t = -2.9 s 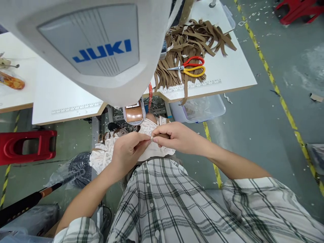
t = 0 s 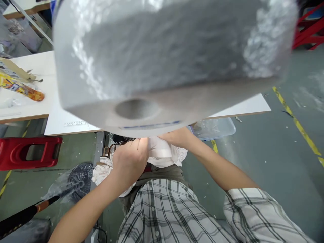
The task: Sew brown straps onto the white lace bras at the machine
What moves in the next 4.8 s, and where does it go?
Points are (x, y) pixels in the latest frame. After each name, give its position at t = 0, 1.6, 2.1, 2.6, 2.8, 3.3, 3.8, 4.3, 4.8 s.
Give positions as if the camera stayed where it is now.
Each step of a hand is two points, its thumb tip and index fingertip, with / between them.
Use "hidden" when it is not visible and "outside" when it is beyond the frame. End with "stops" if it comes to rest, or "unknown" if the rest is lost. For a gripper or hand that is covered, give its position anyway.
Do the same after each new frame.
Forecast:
white lace bra with brown straps: (163, 151) (160, 149) (150, 176) (141, 200) (151, 170) (155, 167) (163, 164) (170, 176) (167, 176)
scissors with red and yellow handles: (203, 96) (203, 96) (203, 96) (203, 96) (203, 96) (203, 96) (203, 96) (201, 93) (230, 119)
left hand: (143, 144)/(147, 140) (139, 141)/(136, 136) unknown
right hand: (157, 129)/(148, 130) (154, 143)/(153, 139) unknown

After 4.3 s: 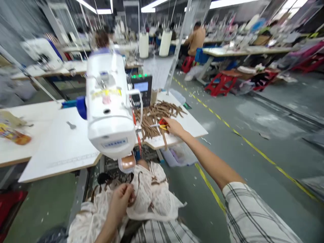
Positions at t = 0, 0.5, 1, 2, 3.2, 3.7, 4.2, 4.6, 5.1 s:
white lace bra with brown straps: (151, 194) (146, 191) (141, 191) (139, 191) (146, 191) (142, 172) (140, 169) stops
scissors with red and yellow handles: (163, 126) (179, 139) (149, 192) (145, 194) (162, 132) stops
left hand: (133, 181)/(132, 192) (128, 179)/(129, 185) (131, 184)/(135, 188) (128, 180)/(128, 189) (138, 176)/(139, 184) (130, 169)/(131, 164) (127, 165)/(128, 160) stops
right hand: (167, 125)/(161, 118) (181, 147)/(178, 137) (152, 200)/(147, 186) (147, 198)/(141, 187) (147, 171)/(146, 180) (134, 151)/(136, 152) (129, 144)/(131, 145) stops

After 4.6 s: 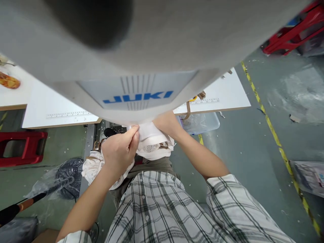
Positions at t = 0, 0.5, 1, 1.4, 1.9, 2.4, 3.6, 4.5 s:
white lace bra with brown straps: (153, 140) (152, 141) (146, 146) (145, 147) (146, 149) (158, 158) (169, 161) (151, 163)
left hand: (135, 135)/(137, 128) (134, 135)/(135, 130) (128, 135)/(132, 133) (126, 136)/(130, 133) (126, 137)/(129, 131) (148, 166)/(145, 166) unknown
right hand: (142, 107)/(141, 108) (143, 109)/(142, 109) (145, 117)/(141, 119) (146, 120)/(142, 120) (147, 119)/(148, 120) (151, 184)/(154, 185) (151, 172)/(149, 169) (181, 156)/(174, 151)

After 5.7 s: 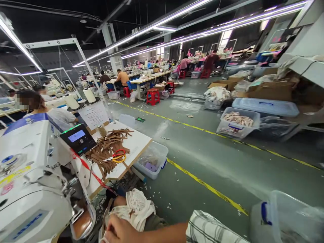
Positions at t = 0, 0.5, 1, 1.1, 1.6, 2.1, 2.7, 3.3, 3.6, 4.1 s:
white lace bra with brown straps: (133, 213) (133, 211) (113, 234) (110, 233) outside outside (105, 242) (107, 236) (107, 234) outside
right hand: (107, 240)/(107, 232) outside/(108, 236) (119, 224)/(118, 222) (120, 220)/(118, 222) outside outside outside outside outside (102, 239)/(102, 241)

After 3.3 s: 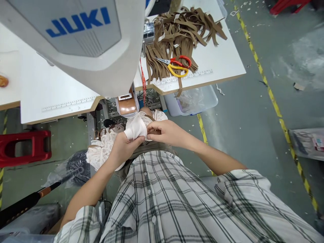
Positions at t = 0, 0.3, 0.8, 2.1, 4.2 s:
white lace bra with brown straps: (143, 126) (143, 124) (139, 129) (130, 118) (134, 114)
left hand: (144, 137)/(142, 140) (146, 133)/(143, 139) (104, 140)/(121, 120) (131, 127)/(130, 108) (135, 120)/(125, 102)
right hand: (149, 137)/(147, 134) (147, 135)/(147, 136) (147, 129)/(145, 129) (132, 102)/(131, 105) (126, 80)/(120, 73)

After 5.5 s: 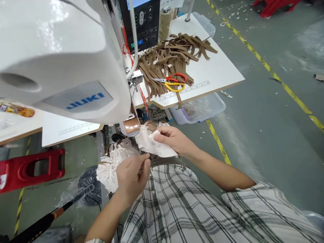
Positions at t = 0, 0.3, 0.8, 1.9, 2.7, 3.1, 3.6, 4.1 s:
white lace bra with brown straps: (154, 140) (148, 140) (146, 147) (151, 141) (142, 149) (140, 151) stops
scissors with red and yellow handles: (172, 82) (172, 82) (172, 82) (167, 83) (157, 154) (162, 157) (151, 157) (174, 112)
left hand: (149, 162)/(150, 148) (143, 147)/(141, 156) (140, 146)/(143, 151) (131, 145)/(133, 153) (133, 148)/(135, 153) (130, 151)/(134, 156) (129, 149)/(132, 156) (124, 147)/(130, 153)
right hand: (153, 137)/(151, 140) (147, 148)/(150, 152) (146, 144)/(141, 138) (172, 84)/(170, 77) (160, 158)/(154, 148) (165, 161)/(157, 152) (152, 160)/(146, 150) (171, 116)/(169, 107)

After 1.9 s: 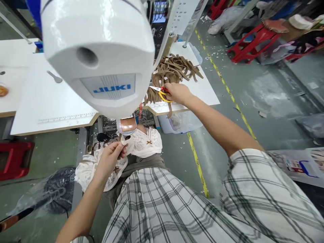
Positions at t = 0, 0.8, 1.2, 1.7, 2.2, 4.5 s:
white lace bra with brown straps: (144, 142) (135, 148) (133, 150) (131, 149) (132, 149) (128, 134)
scissors with red and yellow handles: (163, 92) (149, 154) (154, 157) (143, 156) (169, 118) hidden
left hand: (124, 144)/(125, 152) (126, 146)/(127, 152) (123, 149)/(125, 154) (121, 147)/(123, 155) (117, 144)/(122, 151) (132, 141)/(124, 125)
right hand: (167, 95)/(166, 88) (150, 159)/(146, 149) (154, 162)/(148, 153) (142, 161)/(137, 151) (164, 122)/(163, 114) unknown

